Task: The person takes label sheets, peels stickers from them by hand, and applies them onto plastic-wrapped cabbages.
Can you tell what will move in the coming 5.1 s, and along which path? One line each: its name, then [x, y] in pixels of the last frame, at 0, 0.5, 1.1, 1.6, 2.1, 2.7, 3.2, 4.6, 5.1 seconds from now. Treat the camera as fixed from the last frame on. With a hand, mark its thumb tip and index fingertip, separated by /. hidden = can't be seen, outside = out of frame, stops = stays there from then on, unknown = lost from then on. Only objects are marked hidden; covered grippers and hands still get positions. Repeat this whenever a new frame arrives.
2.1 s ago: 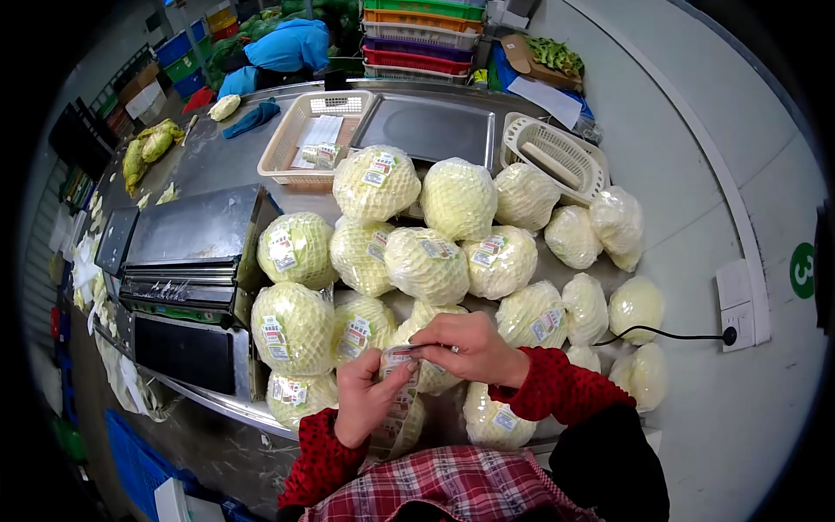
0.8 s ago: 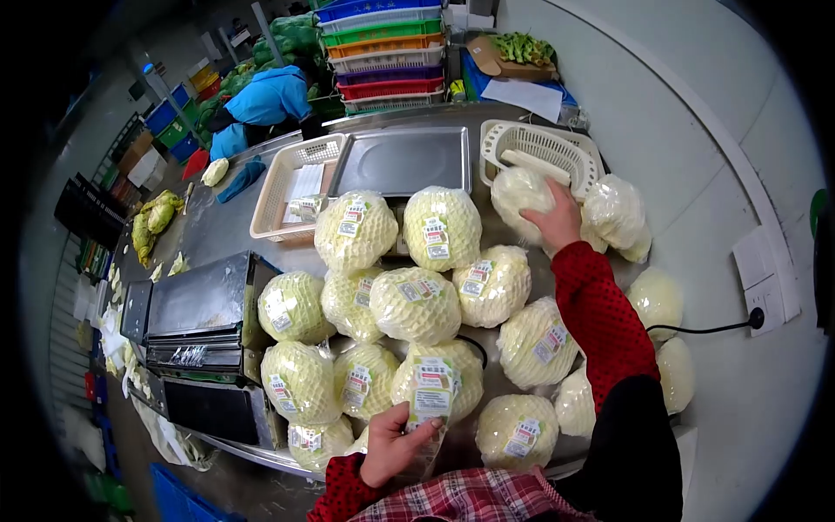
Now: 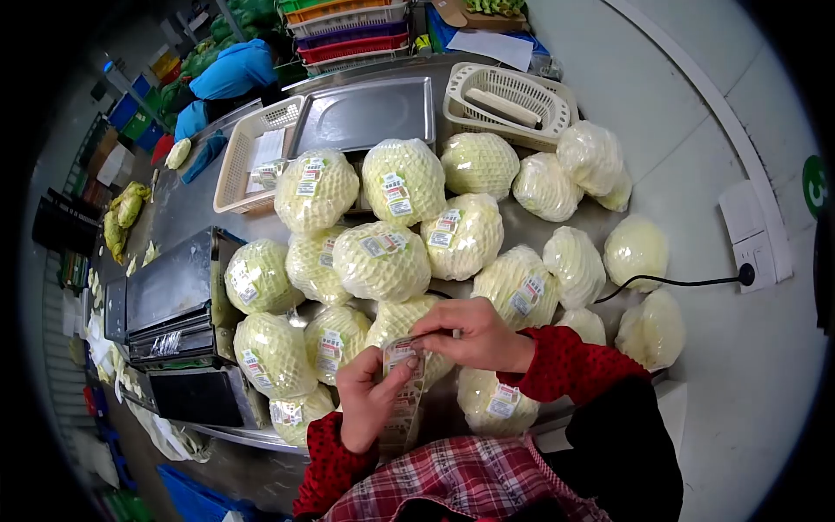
strip of printed labels: [402, 372] [391, 350] [460, 403] [511, 406] [500, 407] [532, 434] [541, 436] [552, 411] [513, 394]
printed sticker: [403, 350] [479, 145] [477, 152] stops
printed sticker: hidden hidden [466, 383] [591, 310] [592, 261] stops
printed sticker: hidden hidden hidden hidden [505, 389] [595, 392] [588, 355] stops
printed sticker: hidden hidden hidden hidden hidden hidden [590, 434] [701, 356] hidden
printed sticker: hidden hidden hidden hidden hidden hidden hidden [572, 383] [643, 240]
left hand: [406, 363]/[399, 360] [399, 369]/[400, 355] [465, 406]/[466, 388] [504, 427]/[490, 424] [489, 431]/[496, 407] [525, 452]/[510, 449] [530, 446]/[535, 433] [538, 434]/[546, 415] [518, 413]/[511, 406]
right hand: [425, 341]/[415, 332] [478, 142]/[495, 122] [491, 382]/[482, 366] [618, 306]/[614, 301] [572, 322]/[572, 307] [614, 384]/[611, 377] [560, 436]/[559, 413] [581, 401]/[587, 373] [653, 234]/[657, 226]

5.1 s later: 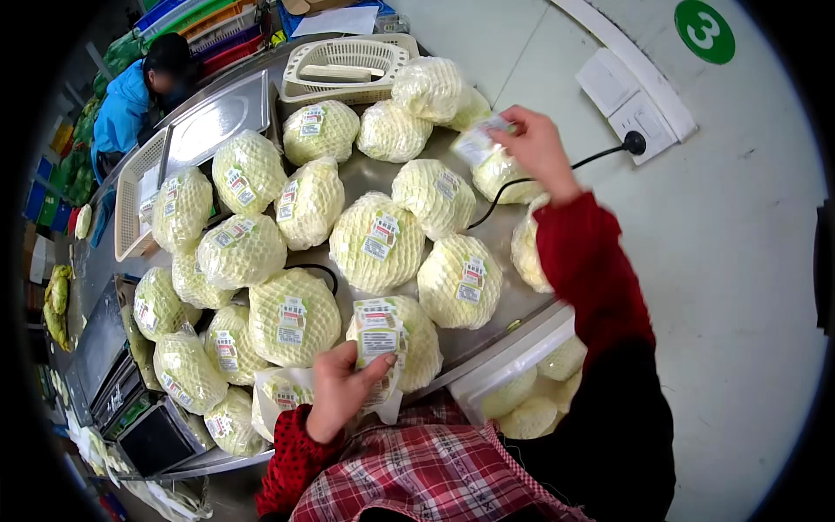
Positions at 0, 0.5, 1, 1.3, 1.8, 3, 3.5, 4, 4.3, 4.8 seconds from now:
strip of printed labels: [377, 339] [313, 330] [306, 327] [314, 315] [283, 378] [317, 401] [303, 371] [278, 310] [300, 296] [308, 295]
wrapped cabbage: [429, 89] [429, 89] [426, 86] [403, 72] [324, 274] [346, 290] stops
printed sticker: [480, 140] [504, 161] stops
printed sticker: hidden hidden hidden hidden [286, 353] [336, 313] stops
printed sticker: hidden hidden hidden hidden hidden [298, 397] [285, 369] [424, 71] [470, 79] [462, 82]
left hand: [388, 358]/[381, 353] [326, 354]/[325, 343] [319, 351]/[317, 341] [327, 347]/[322, 331] [292, 398]/[288, 374] [327, 414]/[319, 423] [318, 375]/[300, 374] [292, 330]/[290, 318] [311, 317]/[310, 305] [320, 312]/[320, 299]
right hand: [489, 130]/[494, 121] [460, 105]/[486, 107] [437, 68]/[455, 80] [400, 84]/[439, 49] [341, 336]/[317, 325] [321, 317]/[314, 291] [325, 368]/[308, 351] [427, 64]/[435, 64] [463, 76]/[476, 75] [416, 98]/[431, 77]

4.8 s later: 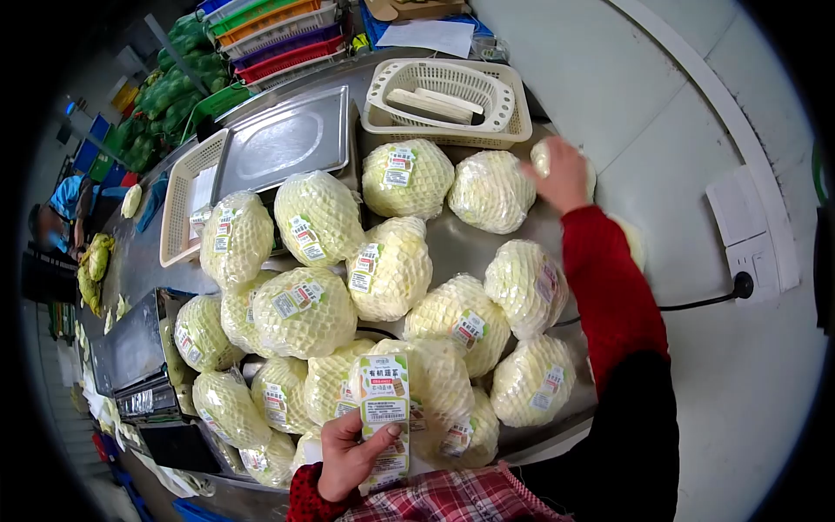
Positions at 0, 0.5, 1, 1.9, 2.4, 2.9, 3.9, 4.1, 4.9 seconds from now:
strip of printed labels: [384, 407] [368, 425] [399, 403] [381, 419] outside outside outside outside outside
printed sticker: hidden hidden [406, 380] [495, 201] [504, 212] [504, 212] hidden hidden hidden
printed sticker: hidden hidden hidden hidden [430, 513] [579, 511] [550, 478] stops
printed sticker: hidden hidden hidden hidden hidden hidden outside outside [611, 450]
left hand: [395, 429]/[396, 413] [380, 449]/[381, 433] [397, 436]/[395, 417] [377, 443]/[369, 433] outside outside outside outside outside
right hand: [525, 163]/[545, 138] [493, 176]/[505, 146] [435, 355]/[414, 326] [501, 191]/[506, 165] outside [588, 518]/[590, 514] outside outside outside

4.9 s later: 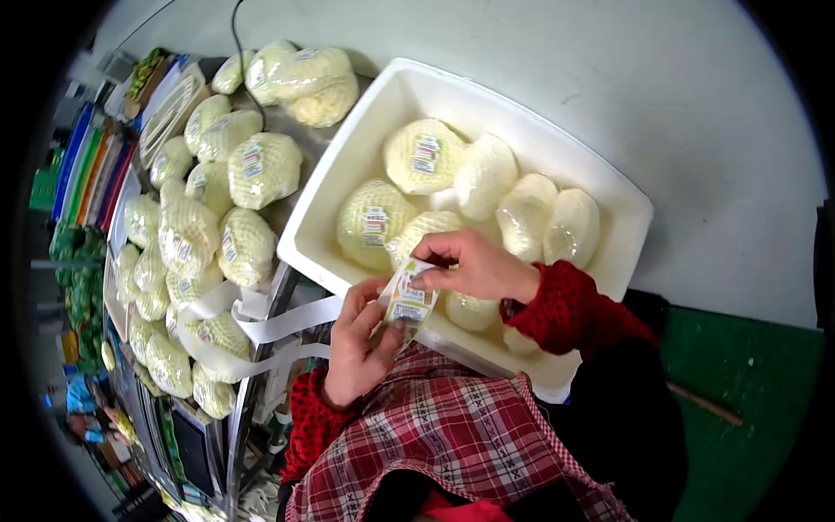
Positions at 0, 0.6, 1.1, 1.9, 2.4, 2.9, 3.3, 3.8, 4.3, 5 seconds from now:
strip of printed labels: [408, 300] [436, 318] [458, 299] [495, 302] [494, 330] [469, 317] [463, 338] [406, 340] [357, 310] [435, 329]
printed sticker: [415, 284] [499, 179] stops
printed sticker: hidden hidden [464, 278] [587, 230] [590, 237] stops
printed sticker: hidden hidden hidden [512, 290] [512, 318] [547, 314] [545, 317] stops
printed sticker: hidden hidden hidden hidden hidden [482, 304] [485, 324] [457, 248] [439, 255] [448, 263]
printed sticker: hidden hidden hidden hidden hidden hidden hidden hidden [359, 298] [539, 253]
left hand: [398, 318]/[399, 304] [445, 337]/[441, 330] [455, 326]/[457, 308] [487, 329]/[496, 309] [494, 345]/[494, 333] [461, 350]/[468, 337] [459, 348]/[468, 333] [412, 361]/[408, 356] [358, 329]/[360, 312] [430, 343]/[426, 338]
right hand: [418, 285]/[417, 270] [496, 179]/[507, 164] [485, 287]/[475, 265] [596, 223]/[601, 211] [517, 328]/[516, 317] [547, 314]/[560, 307] [489, 337]/[489, 320] [462, 240]/[462, 231] [440, 261]/[446, 234] [538, 226]/[534, 223]

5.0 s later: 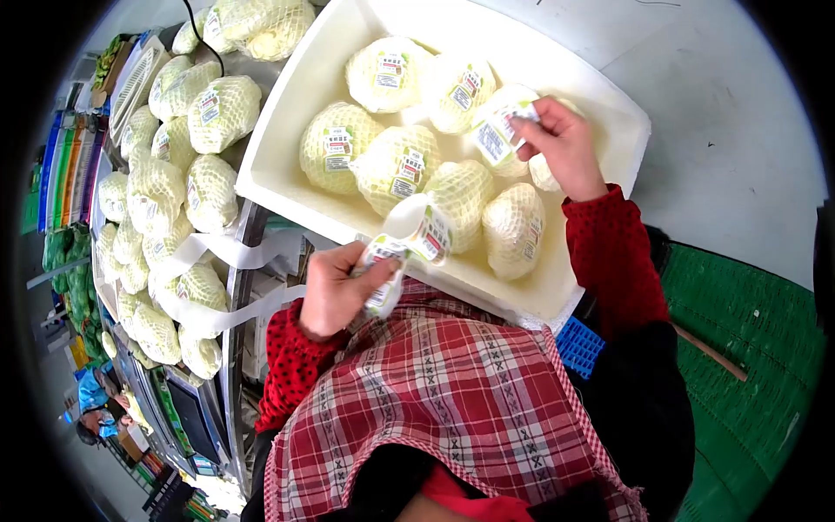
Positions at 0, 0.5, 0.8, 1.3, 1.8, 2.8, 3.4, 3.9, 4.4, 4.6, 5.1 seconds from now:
strip of printed labels: [398, 248] [363, 232] [383, 227] [385, 208] [383, 199] [417, 211] [427, 162] [429, 162] [425, 152] [385, 157] [272, 305]
wrapped cabbage: [506, 128] [506, 128] [507, 124] [492, 121] [492, 121] [492, 121] [492, 121] [492, 121] [501, 126] [499, 128] [483, 138]
printed sticker: [504, 129] [491, 210] [467, 214] [467, 214] [467, 214] [467, 214] [467, 214] [467, 214] [467, 214] [467, 214] hidden
printed sticker: hidden hidden hidden hidden [398, 120] [432, 137] [521, 128] [529, 130] hidden hidden hidden
left hand: [392, 264]/[390, 259] [364, 250]/[365, 241] [374, 254]/[377, 237] [402, 230]/[409, 202] [392, 139]/[401, 137] [427, 165]/[423, 169] [424, 177]/[420, 175] [427, 175]/[425, 172] [428, 169]/[425, 168] [382, 174]/[388, 169] [253, 283]/[256, 273]
right hand: [515, 123]/[510, 120] [492, 207]/[493, 200] [486, 196]/[496, 162] [410, 206]/[394, 187] [397, 118]/[401, 114] [440, 127]/[437, 123] [522, 124]/[526, 120] [530, 126]/[539, 106] [513, 126]/[550, 104] [512, 122]/[542, 91] [259, 258]/[248, 244]

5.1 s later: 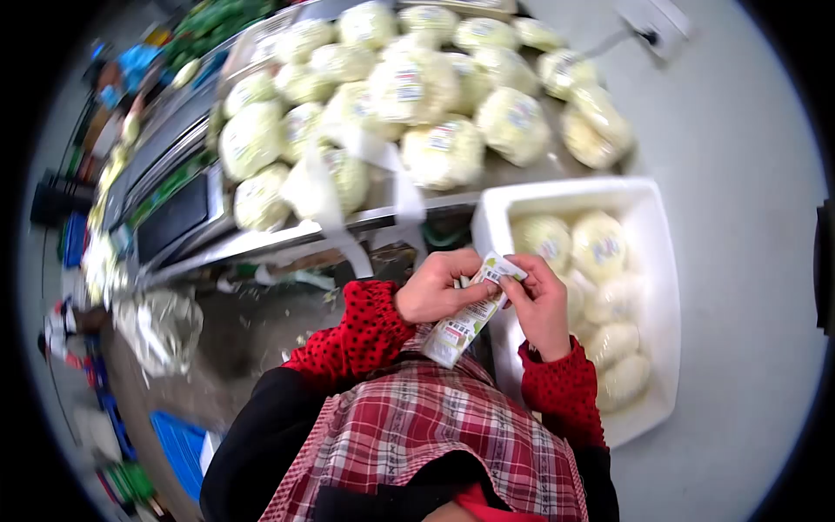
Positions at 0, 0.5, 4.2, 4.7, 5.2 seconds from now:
strip of printed labels: [470, 311] [396, 282] [280, 60] stops
sheet of small green stickers: hidden hidden [263, 46] [258, 27] [254, 5]
left hand: [488, 289]/[488, 282] [367, 250]/[376, 259] unknown
right hand: [502, 279]/[503, 261] [400, 264]/[400, 247] unknown

